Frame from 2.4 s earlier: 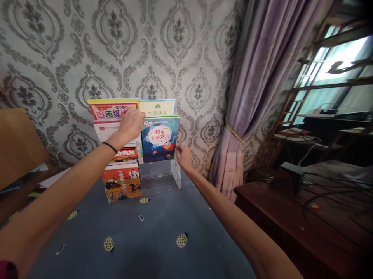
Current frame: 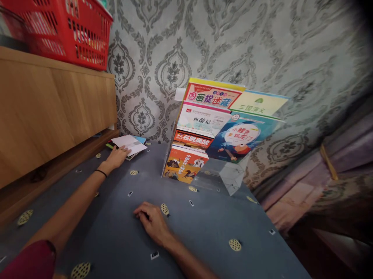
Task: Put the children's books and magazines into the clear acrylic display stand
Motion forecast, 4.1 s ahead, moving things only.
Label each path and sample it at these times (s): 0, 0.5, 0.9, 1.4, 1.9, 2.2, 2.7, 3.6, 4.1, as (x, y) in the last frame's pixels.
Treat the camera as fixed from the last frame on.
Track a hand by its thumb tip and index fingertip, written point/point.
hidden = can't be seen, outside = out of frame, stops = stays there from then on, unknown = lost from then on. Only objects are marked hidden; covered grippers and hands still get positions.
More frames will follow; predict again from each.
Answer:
white printed paper booklet: (129, 144) (123, 161) (142, 193) (154, 201) (153, 202) (156, 204) (158, 206) (151, 203) (155, 204)
left hand: (125, 154)/(132, 153) (123, 173)/(129, 173) (153, 216)/(156, 216) (139, 195)/(141, 194) (141, 191)/(144, 188) (138, 190)/(144, 187) (132, 191)/(142, 181) (129, 182)/(136, 174) (130, 184)/(138, 175)
right hand: (140, 214)/(131, 216) (141, 212)/(131, 215) (158, 201)/(148, 202) (151, 204)/(150, 193) (155, 200)/(152, 192) (140, 199)/(139, 187) (135, 198)/(135, 186) (161, 202)/(164, 190) (144, 201)/(136, 194)

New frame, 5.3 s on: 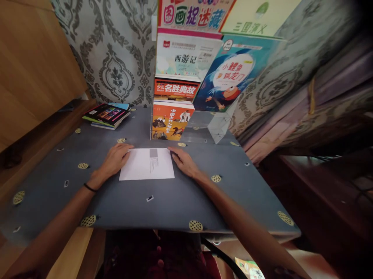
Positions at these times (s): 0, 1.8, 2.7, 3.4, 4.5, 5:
white printed paper booklet: (147, 164) (168, 168) (199, 146) (262, 88) (239, 101) (234, 101)
left hand: (130, 152)/(135, 148) (154, 172)/(160, 165) (186, 148)/(178, 152) (220, 93)/(222, 93) (207, 98)/(208, 95) (204, 102)/(203, 97)
right hand: (174, 155)/(166, 148) (183, 171)/(184, 152) (212, 151)/(211, 153) (267, 95)/(260, 94) (255, 100)/(252, 89) (250, 101)/(245, 92)

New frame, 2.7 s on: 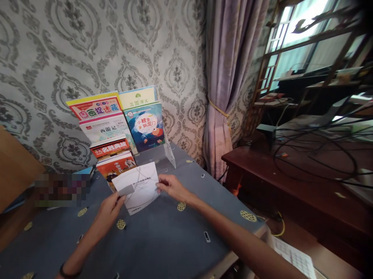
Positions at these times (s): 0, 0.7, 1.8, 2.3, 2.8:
white printed paper booklet: (139, 188) (152, 135) (157, 141) stops
left hand: (127, 195)/(127, 200) (136, 144)/(138, 142) (141, 144)/(142, 141) (142, 146)/(141, 143) (142, 146)/(139, 140)
right hand: (156, 185)/(156, 187) (165, 134)/(163, 134) (168, 135)/(164, 129) (167, 136)/(163, 131) (164, 139)/(160, 135)

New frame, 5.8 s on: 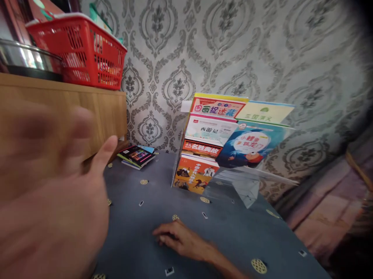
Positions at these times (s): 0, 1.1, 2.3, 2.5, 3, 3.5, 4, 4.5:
magenta and black book with fireworks cover: (136, 155) (136, 156) (137, 169) (137, 177) (153, 214) (153, 216) stops
left hand: (136, 160)/(134, 145) (139, 164)/(140, 164) (135, 178)/(140, 177) (135, 188)/(139, 187) (157, 241)/(162, 234) (133, 196)/(139, 197) (133, 195)/(140, 195) (133, 193)/(139, 192)
right hand: (160, 239)/(151, 235) (155, 239)/(145, 238) (154, 239)/(145, 239) (154, 238)/(145, 238) (166, 237)/(153, 231) (130, 252)/(119, 247) (120, 251)/(112, 238) (120, 237)/(117, 222)

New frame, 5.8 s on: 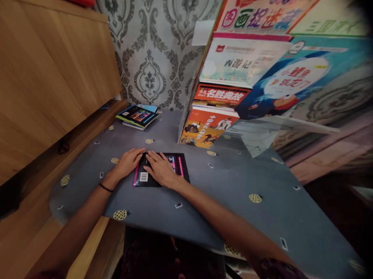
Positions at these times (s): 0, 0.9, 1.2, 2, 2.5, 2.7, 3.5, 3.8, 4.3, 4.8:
magenta and black book with fireworks cover: (161, 169) (162, 170) (167, 170) (168, 169) (166, 169) (168, 169) (170, 159) (176, 162) (176, 178) (174, 177)
left hand: (142, 154)/(147, 151) (143, 156)/(148, 153) (159, 165)/(164, 159) (189, 184)/(193, 173) (186, 168)/(188, 159) (182, 172)/(184, 158) (160, 165)/(160, 169) (161, 151)/(159, 157) (155, 164)/(157, 162) (155, 167)/(160, 159)
right hand: (143, 167)/(145, 155) (177, 159)/(173, 152) (192, 156)/(183, 150) (193, 156)/(184, 151) (195, 154)/(185, 150) (194, 156)/(184, 151) (195, 155)/(184, 149) (196, 157)/(187, 147) (183, 162)/(177, 159) (148, 165)/(146, 154)

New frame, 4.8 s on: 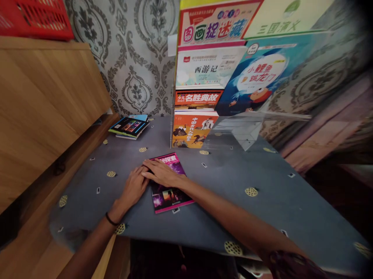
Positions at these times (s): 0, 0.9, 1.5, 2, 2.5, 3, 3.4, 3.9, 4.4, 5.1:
magenta and black book with fireworks cover: (169, 182) (171, 183) (170, 182) (171, 182) (172, 181) (169, 181) (169, 183) (170, 182) (187, 172) (222, 160)
left hand: (149, 175)/(153, 166) (153, 170)/(155, 166) (178, 172)/(181, 163) (188, 195)/(192, 184) (172, 199)/(182, 191) (154, 186)/(161, 177) (154, 182)/(155, 172) (155, 172)/(151, 166) (170, 164)/(168, 153) (209, 159)/(201, 161)
right hand: (141, 174)/(140, 164) (177, 155)/(170, 151) (180, 153)/(172, 148) (179, 153)/(171, 151) (178, 158)/(171, 155) (163, 237)/(159, 202) (184, 196)/(179, 179) (180, 190)/(176, 175) (214, 160)/(194, 156) (255, 169)/(236, 168)

